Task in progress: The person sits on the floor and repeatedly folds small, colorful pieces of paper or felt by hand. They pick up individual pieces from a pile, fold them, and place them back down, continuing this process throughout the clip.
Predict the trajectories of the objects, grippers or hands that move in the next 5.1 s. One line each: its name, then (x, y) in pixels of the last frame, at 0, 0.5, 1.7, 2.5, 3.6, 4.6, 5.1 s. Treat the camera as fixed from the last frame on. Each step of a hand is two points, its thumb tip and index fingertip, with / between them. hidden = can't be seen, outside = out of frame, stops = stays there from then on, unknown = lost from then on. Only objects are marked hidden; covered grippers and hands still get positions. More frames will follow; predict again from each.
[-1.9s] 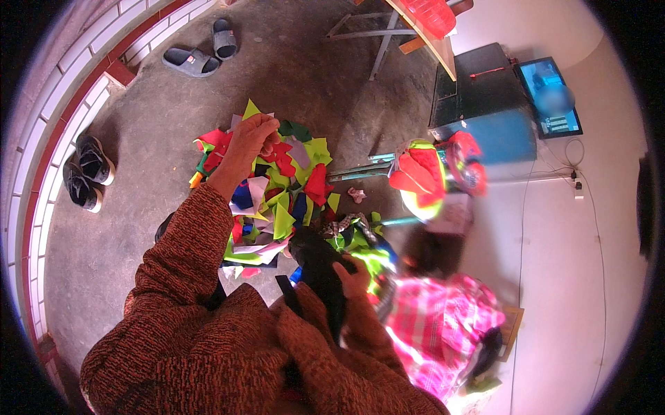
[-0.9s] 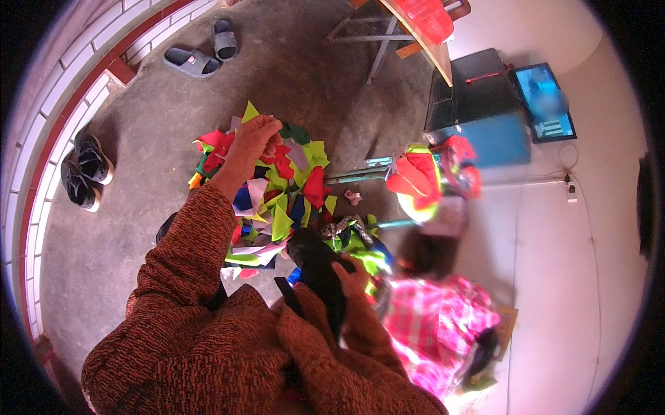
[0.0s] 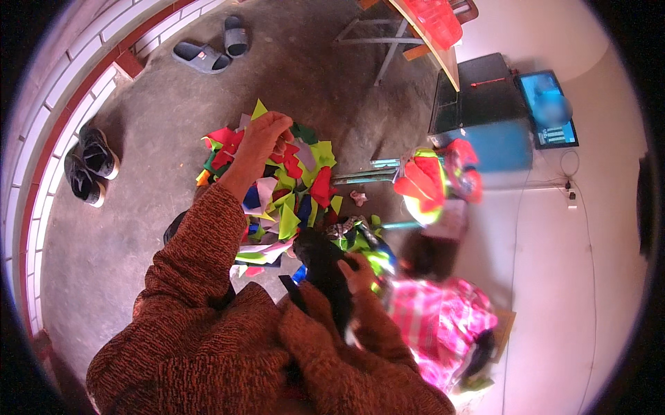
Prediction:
stack of colorful fabric scraps: (260, 195) (260, 195) hidden (280, 196) (332, 163) (333, 157) (327, 162)
left hand: (288, 119)/(290, 127) (279, 114)/(284, 122) (258, 136)/(266, 144) (280, 137)/(284, 149) (335, 182)/(320, 147) (329, 176)/(327, 154) (318, 162)/(321, 159)
right hand: (339, 263)/(347, 256) (306, 237)/(314, 213) (250, 194)/(273, 176) (287, 200)/(298, 185) (325, 175)/(328, 166) (308, 192)/(338, 154) (322, 179)/(347, 153)

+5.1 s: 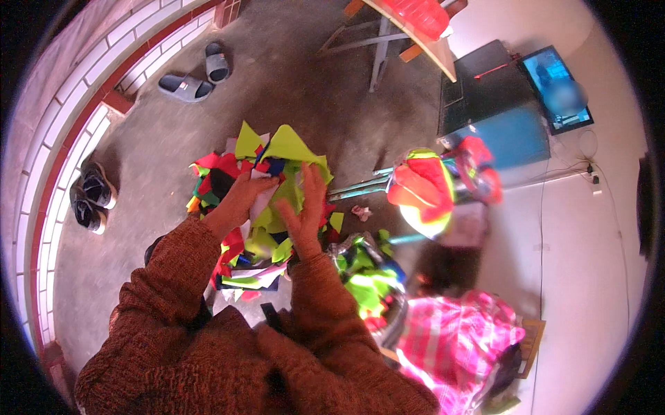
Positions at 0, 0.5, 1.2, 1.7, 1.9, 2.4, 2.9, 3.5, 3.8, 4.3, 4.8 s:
stack of colorful fabric scraps: (281, 178) (271, 181) (264, 171) (267, 183) (270, 185) (270, 188) (271, 187) (268, 186) stops
small navy and lime fabric scraps: hidden hidden hidden (286, 173) (308, 178) (313, 180) (318, 182) (345, 179) (343, 184) (342, 184) (348, 184)
left hand: (273, 180)/(281, 176) (262, 154)/(277, 156) (248, 148)/(265, 149) (255, 155)/(270, 152) (255, 155)/(268, 155) (260, 169)/(269, 167) (259, 168)/(269, 166) (258, 165)/(267, 163) stops
right hand: (280, 198)/(305, 166) (329, 184)/(333, 175) (276, 213)/(277, 184) (293, 198)/(296, 182) (319, 187)/(317, 176) (325, 185)/(321, 174) (329, 185)/(327, 174) (352, 189)/(338, 178) (335, 192)/(338, 183) (347, 188)/(342, 179) (337, 193)/(347, 179)

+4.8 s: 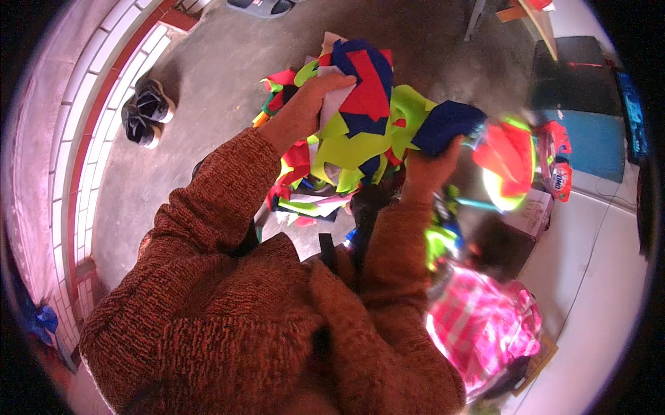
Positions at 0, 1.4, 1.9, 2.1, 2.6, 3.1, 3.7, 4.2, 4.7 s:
stack of colorful fabric scraps: (355, 104) (358, 106) (361, 107) (368, 113) (357, 105) (357, 108) (354, 108) (360, 110) (365, 128)
small navy and lime fabric scraps: (445, 127) (432, 141) (385, 137) (383, 133) (377, 137) (404, 143) (430, 156) (421, 156) (414, 141)
notched red fabric scrap: (366, 90) (369, 91) (378, 89) (386, 94) (380, 100) (392, 121) (424, 137) (402, 148) hidden
large navy fabric scrap: (366, 67) (368, 64) (374, 76) (383, 85) (368, 79) (363, 91) (363, 91) (379, 96) (386, 114)
left hand: (350, 78)/(363, 79) (351, 78)/(364, 80) (362, 99)/(358, 107) (371, 109)/(371, 113) (356, 94)/(364, 98) (354, 85)/(361, 93) (355, 82)/(368, 88) (367, 97)/(374, 105) (371, 124)/(376, 114)
right hand: (431, 134)/(443, 121) (436, 141)/(451, 121) (381, 126)/(401, 102) (377, 121)/(393, 103) (372, 122)/(382, 120) (398, 133)/(410, 123) (448, 139)/(430, 136) (423, 129)/(430, 128) (403, 122)/(413, 114)

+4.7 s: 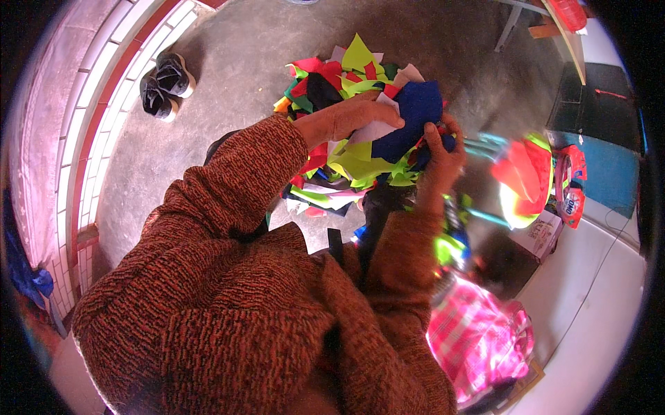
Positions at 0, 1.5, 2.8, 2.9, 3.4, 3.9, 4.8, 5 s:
stack of colorful fabric scraps: (391, 127) (373, 97) (278, 156) (246, 146) (271, 151) (278, 147) (362, 131) (368, 121)
small navy and lime fabric scraps: (439, 147) (441, 204) (471, 273) (471, 273) hidden hidden hidden hidden
large navy fabric scrap: (414, 116) (414, 147) (430, 227) stops
angular navy fabric scrap: hidden (394, 79) (285, 132) (250, 123) (276, 131) (283, 130) (379, 110) (383, 104)
lime green fabric scrap: hidden (363, 134) (273, 190) (244, 181) (266, 184) (273, 183) (344, 162) (353, 155)
pointed red fabric strip: hidden (417, 49) (289, 90) (251, 79) hidden hidden hidden hidden
left hand: (398, 123)/(404, 114) (374, 75)/(378, 73) (247, 129)/(266, 112) (236, 127)/(255, 110) (259, 130)/(275, 112) (264, 132)/(279, 114) (366, 111)/(372, 106) (373, 106)/(377, 105)
right hand: (430, 127)/(441, 120) (458, 181)/(461, 185) (450, 273)/(453, 271) (425, 248)/(434, 243) (387, 236)/(420, 228) (389, 235)/(420, 226) (384, 128)/(415, 109) (391, 118)/(412, 102)

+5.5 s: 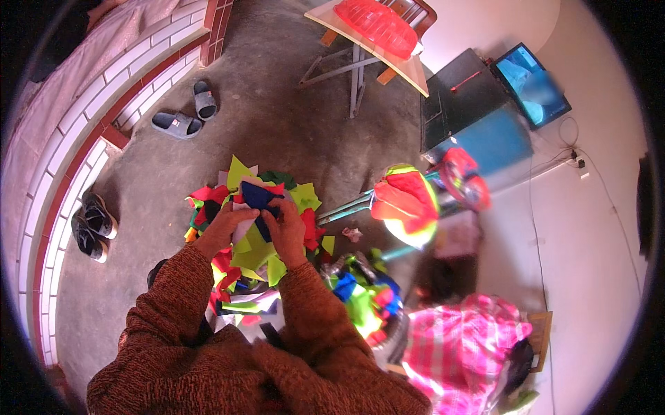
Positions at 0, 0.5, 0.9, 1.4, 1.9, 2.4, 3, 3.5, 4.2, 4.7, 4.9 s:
stack of colorful fabric scraps: (258, 223) (259, 223) (260, 220) (259, 219) (257, 215) (255, 213) (258, 211) (258, 211) (253, 210) stops
angular navy fabric scrap: (261, 203) (273, 200) (296, 202) (299, 235) (273, 218) (276, 220) (258, 224) (274, 220) stops
lime green fabric scrap: (255, 249) (260, 240) (263, 230) (262, 229) (257, 238) (258, 232) (258, 245) (260, 244) (257, 242) (252, 242) (253, 237)
pointed red fabric strip: hidden (249, 194) (257, 192) (260, 189) (261, 190) (258, 187) (267, 195) (263, 194) (258, 191) stops
left hand: (254, 210)/(254, 206) (257, 206)/(260, 205) (257, 205)/(260, 199) (255, 204)/(260, 198) (249, 203)/(254, 200) (246, 190)/(261, 196) (251, 200)/(263, 206) (257, 211)/(257, 203) stops
right hand: (267, 212)/(274, 201) (282, 206)/(287, 202) (312, 210)/(313, 207) (313, 206)/(316, 210) (253, 221)/(260, 212) (263, 214)/(262, 203) (244, 230)/(254, 211) (258, 214)/(261, 212) (258, 216)/(262, 214) stops

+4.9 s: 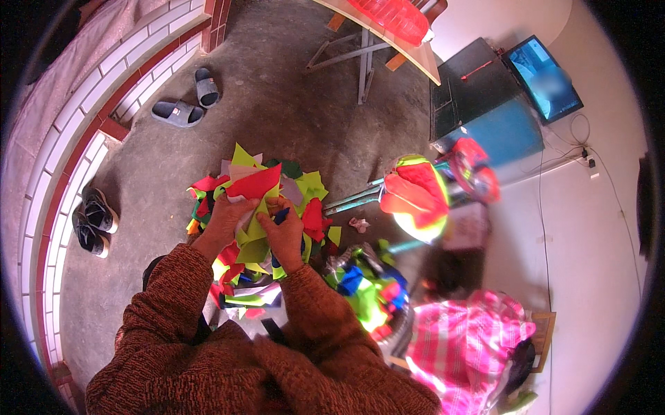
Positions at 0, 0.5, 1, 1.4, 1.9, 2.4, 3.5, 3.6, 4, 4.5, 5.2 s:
stack of colorful fabric scraps: (253, 203) (253, 204) (251, 203) (247, 200) (250, 201) (263, 197) (269, 213) (269, 213) (266, 213) (273, 218) (266, 223)
angular navy fabric scrap: (281, 216) (293, 219) (307, 210) (329, 207) (335, 205) hidden (303, 212) (310, 209) (301, 210) (334, 202) (318, 207)
lime green fabric scrap: (256, 233) (270, 226) (282, 231) (295, 220) (310, 232) (311, 234) (290, 241) (291, 239) (287, 237) (310, 238) (298, 252)
pointed red fabric strip: (256, 184) (255, 183) (255, 183) (248, 176) (252, 177) (264, 176) (278, 191) (278, 191) (275, 188) (303, 193) (290, 209)
left hand: (256, 203)/(258, 196) (255, 199)/(256, 186) (254, 201)/(256, 190) (249, 194)/(250, 181) (250, 195)/(254, 182) (258, 197)/(262, 186) (277, 217)/(277, 199) (275, 215)/(275, 201) (264, 208)/(270, 196) (273, 215)/(277, 207) (267, 201)/(275, 204)
right hand: (261, 214)/(270, 205) (279, 206)/(283, 204) (292, 199)/(289, 201) (320, 193)/(311, 200) (325, 189)/(322, 202) (312, 200)/(320, 192) (284, 204)/(288, 195) (291, 200)/(294, 196) (280, 206)/(288, 187) (315, 193)/(311, 187) (293, 205)/(302, 184)

